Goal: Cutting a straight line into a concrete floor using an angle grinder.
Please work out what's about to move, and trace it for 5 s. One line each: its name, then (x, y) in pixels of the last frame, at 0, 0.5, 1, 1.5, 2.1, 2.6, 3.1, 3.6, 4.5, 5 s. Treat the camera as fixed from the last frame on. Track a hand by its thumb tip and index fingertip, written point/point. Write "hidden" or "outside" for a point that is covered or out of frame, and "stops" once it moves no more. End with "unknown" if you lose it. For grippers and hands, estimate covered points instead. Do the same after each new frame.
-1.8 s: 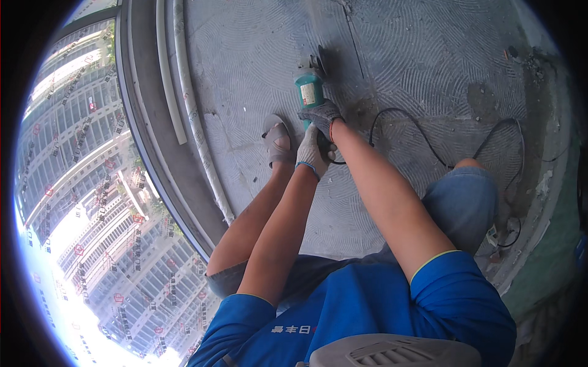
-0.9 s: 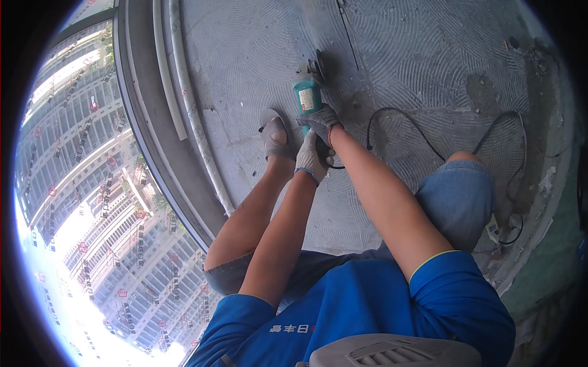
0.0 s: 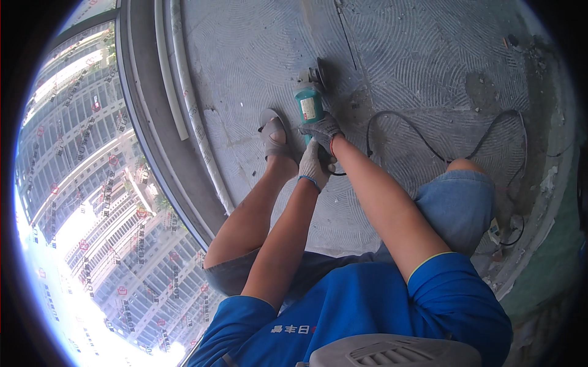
teal angle grinder: (311, 107) (312, 110) (297, 53) (345, 95) (397, 135) (433, 227) (355, 136) (311, 117) (315, 111) (316, 115)
black power cord: (411, 123) (411, 123) (355, 123) (380, 114) (422, 210) (396, 311) (389, 242) stops
left hand: (313, 139)/(325, 142) (314, 144)/(325, 145) (361, 140)/(367, 125) (394, 165)/(401, 142) (417, 261)/(423, 251) (389, 325)/(402, 329) (342, 211)/(360, 199) (312, 147)/(330, 144) (319, 135)/(333, 136) (320, 141)/(332, 143)
right hand: (299, 130)/(309, 121) (300, 135)/(309, 126) (281, 91)/(290, 72) (289, 53)/(299, 43) (379, 106)/(380, 103) (414, 216)/(422, 185) (342, 155)/(351, 141) (302, 132)/(313, 119) (302, 125)/(309, 112) (305, 127)/(311, 118)

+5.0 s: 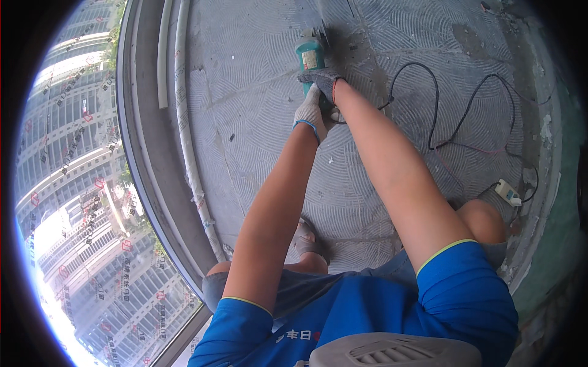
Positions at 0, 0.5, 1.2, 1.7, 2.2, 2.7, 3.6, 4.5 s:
teal angle grinder: (311, 62) (314, 69) (317, 82) (317, 88) (318, 96) (320, 101) (323, 110) (332, 31)
left hand: (315, 85)/(328, 90) (317, 93)/(330, 100) (322, 107)/(333, 114) (322, 113)/(334, 122) (322, 122)/(334, 130) (325, 129)/(336, 136) (327, 142)/(338, 146) (334, 54)/(349, 57)
right hand: (298, 77)/(304, 74) (300, 85)/(306, 85) (304, 99)/(309, 97) (304, 107)/(311, 103) (306, 114)/(312, 108) (308, 123)/(315, 111) (311, 134)/(318, 125) (318, 46)/(325, 52)

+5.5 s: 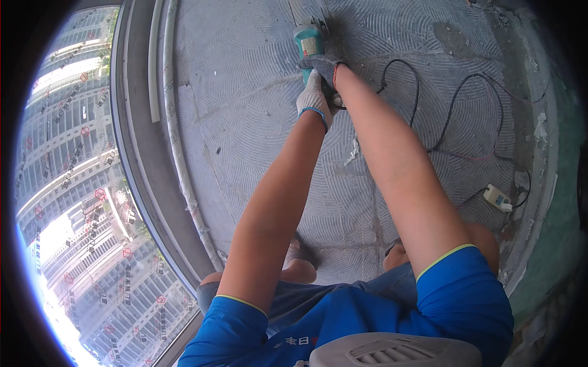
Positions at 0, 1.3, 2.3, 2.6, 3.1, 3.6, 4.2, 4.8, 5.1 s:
teal angle grinder: (311, 49) (320, 77) (321, 96) (323, 102) (326, 108) (325, 116) (327, 122) (329, 127) (329, 128)
left hand: (314, 71)/(327, 78) (321, 104)/(334, 110) (325, 125)/(336, 134) (328, 131)/(338, 139) (329, 138)/(340, 147) (331, 145)/(341, 153) (334, 152)/(344, 160) (336, 159)/(345, 164) (337, 160)/(345, 164)
right hand: (298, 64)/(308, 53) (308, 94)/(316, 77) (309, 116)/(316, 108) (310, 123)/(319, 111) (311, 128)/(319, 119) (314, 136)/(321, 127) (316, 143)/(323, 133) (319, 149)/(325, 138) (319, 149)/(326, 138)

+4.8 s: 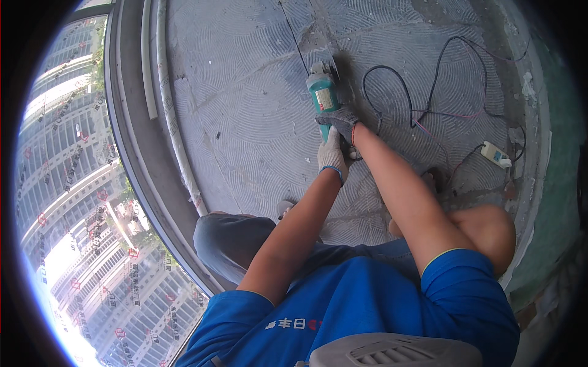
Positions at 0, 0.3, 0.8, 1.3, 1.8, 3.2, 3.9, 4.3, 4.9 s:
teal angle grinder: (324, 99) (324, 100) (276, 60) hidden hidden hidden hidden hidden hidden
black power cord: (406, 87) (406, 87) (406, 87) (511, 53) hidden (505, 339) hidden hidden hidden
left hand: (334, 127)/(343, 132) (334, 128)/(343, 132) (301, 103)/(319, 96) (405, 81)/(392, 31) unknown
right hand: (316, 121)/(321, 111) (316, 121)/(322, 112) (278, 99)/(290, 73) outside unknown

